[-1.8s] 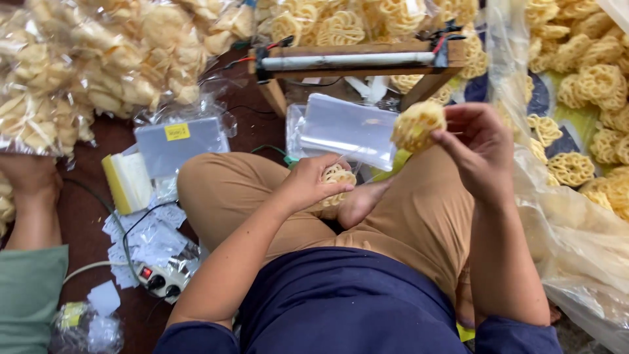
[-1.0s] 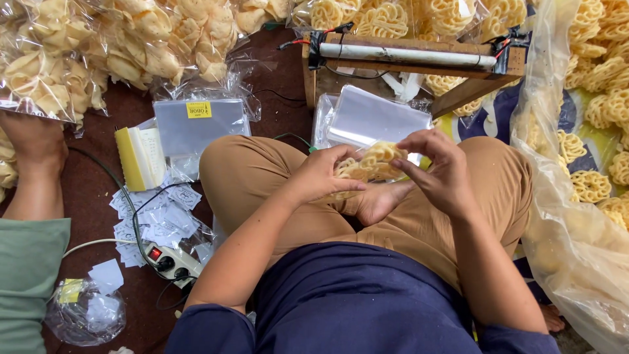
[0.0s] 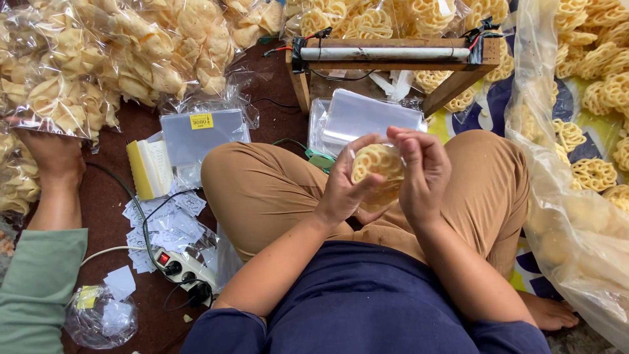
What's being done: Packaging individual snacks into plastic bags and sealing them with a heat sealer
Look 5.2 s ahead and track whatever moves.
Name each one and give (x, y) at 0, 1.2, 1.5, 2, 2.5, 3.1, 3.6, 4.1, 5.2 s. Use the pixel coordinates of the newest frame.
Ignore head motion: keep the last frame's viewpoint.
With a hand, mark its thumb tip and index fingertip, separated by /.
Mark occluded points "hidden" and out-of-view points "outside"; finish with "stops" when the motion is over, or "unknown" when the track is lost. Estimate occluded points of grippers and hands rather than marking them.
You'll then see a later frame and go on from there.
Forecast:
clear plastic snack bag: (377, 175) (391, 116) (393, 119) (394, 117) (394, 117) (350, 161) hidden hidden hidden
clear plastic snack bag: hidden hidden hidden hidden hidden hidden hidden (366, 131) (372, 162)
left hand: (379, 180)/(370, 138) (368, 100)/(367, 99) (366, 77)/(364, 83) (367, 75)/(363, 81) (366, 76)/(366, 83) (307, 138)/(309, 138) (359, 149)/(355, 140) (352, 143)/(347, 147) (357, 143)/(362, 128)
right hand: (411, 139)/(401, 138) (436, 82)/(433, 89) (432, 70)/(433, 79) (434, 72)/(437, 78) (437, 74)/(439, 80) (358, 180)/(362, 134) (363, 148)/(361, 137) (371, 149)/(373, 148) outside

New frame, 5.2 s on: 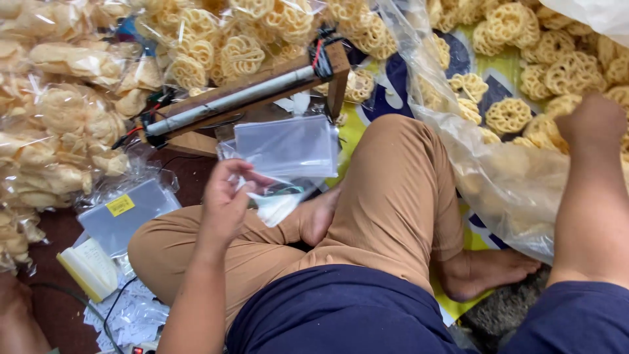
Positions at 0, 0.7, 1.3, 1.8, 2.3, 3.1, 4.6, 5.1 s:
clear plastic snack bag: (277, 197) (295, 207) (315, 216) (316, 191) (308, 203) (310, 217) (266, 221) (243, 212)
yellow lattice cracker: hidden (310, 175) (311, 219) (313, 192) (304, 203) hidden hidden hidden
yellow lattice cracker: hidden hidden hidden hidden (465, 89) (314, 208) hidden hidden
yellow lattice cracker: hidden hidden hidden hidden hidden hidden (267, 201) (243, 205)
left hand: (255, 184)/(251, 169) (318, 211)/(299, 178) (321, 225)/(318, 189) (305, 191)/(307, 163) (311, 217)/(308, 177) (325, 228)/(321, 191) (280, 226)/(266, 191) (265, 220)/(245, 189)
right hand: (556, 119)/(586, 109) (318, 182)/(328, 159) (355, 170)/(354, 163) unknown

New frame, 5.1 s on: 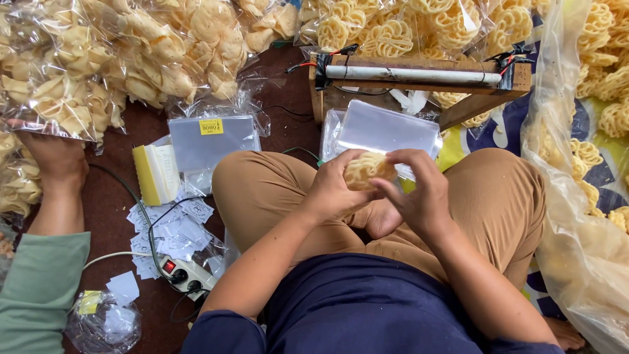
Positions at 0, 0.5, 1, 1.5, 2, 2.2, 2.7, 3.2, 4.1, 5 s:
clear plastic snack bag: (366, 177) (355, 195) (348, 200) (367, 218) (407, 258) (411, 250) (410, 173) (404, 152) (416, 136) (397, 164)
left hand: (381, 193)/(370, 157) (370, 206)/(372, 180) (364, 218)/(361, 182) (367, 219)/(356, 206) (403, 253)/(375, 246) (399, 243)/(381, 240) (390, 167)/(387, 157) (382, 144)/(384, 129) (395, 90)/(392, 95) (377, 142)/(375, 142)
right hand: (374, 177)/(390, 162) (367, 196)/(368, 206) (362, 201)/(367, 203) (386, 210)/(395, 206) (424, 254)/(447, 243) (434, 239)/(445, 232) (439, 166)/(447, 162) (442, 149)/(439, 143) (458, 91)/(462, 96) (445, 144)/(441, 153)

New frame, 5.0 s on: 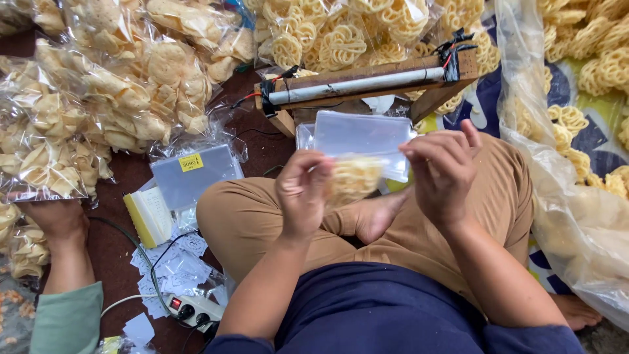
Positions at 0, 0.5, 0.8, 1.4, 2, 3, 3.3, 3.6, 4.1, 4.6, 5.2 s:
clear plastic snack bag: hidden hidden (356, 149) (351, 180) (377, 185) (394, 185) (371, 179) (364, 180) (365, 180) (370, 193) (389, 230)
yellow lattice crackers: hidden hidden hidden hidden hidden (432, 192) (390, 178) (381, 174) (373, 174) (372, 186) (394, 220)
left hand: (328, 162)/(328, 162) (345, 161)/(344, 154) (344, 164)/(337, 167) (329, 164)/(322, 173) (367, 182)/(359, 148) (389, 158)/(389, 152) (356, 161)/(361, 141) (350, 173)/(354, 144) (341, 169)/(348, 142) (359, 190)/(358, 154) (388, 255)/(391, 217)
right hand: (398, 150)/(396, 160) (364, 157)/(358, 148) (365, 165)/(366, 165) (380, 165)/(379, 164) (523, 170)/(514, 158) (426, 212)/(440, 169) (380, 190)/(392, 159) (376, 187)/(383, 163) (370, 181)/(376, 159) (375, 196)/(369, 182) (411, 198)/(419, 180)

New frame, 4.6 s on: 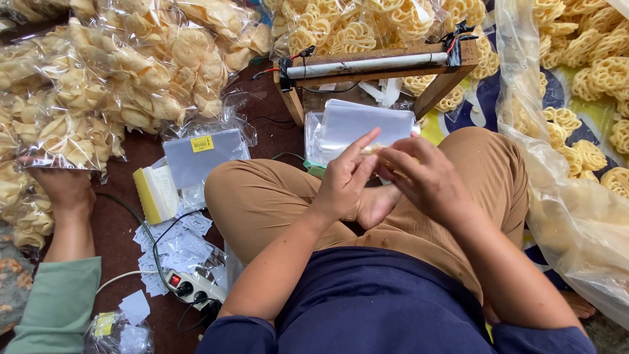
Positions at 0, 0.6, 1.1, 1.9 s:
clear plastic snack bag: (381, 162) (397, 201) (405, 208) (408, 177)
yellow lattice crackers: (383, 157) (402, 191) (405, 208) (408, 175)
left hand: (372, 158)/(373, 124) (395, 224)/(399, 192) (415, 226)/(413, 189) (426, 189)/(417, 145)
right hand: (386, 168)/(382, 151) (420, 169)/(428, 152) (429, 179)/(435, 177) (519, 119)/(537, 98)

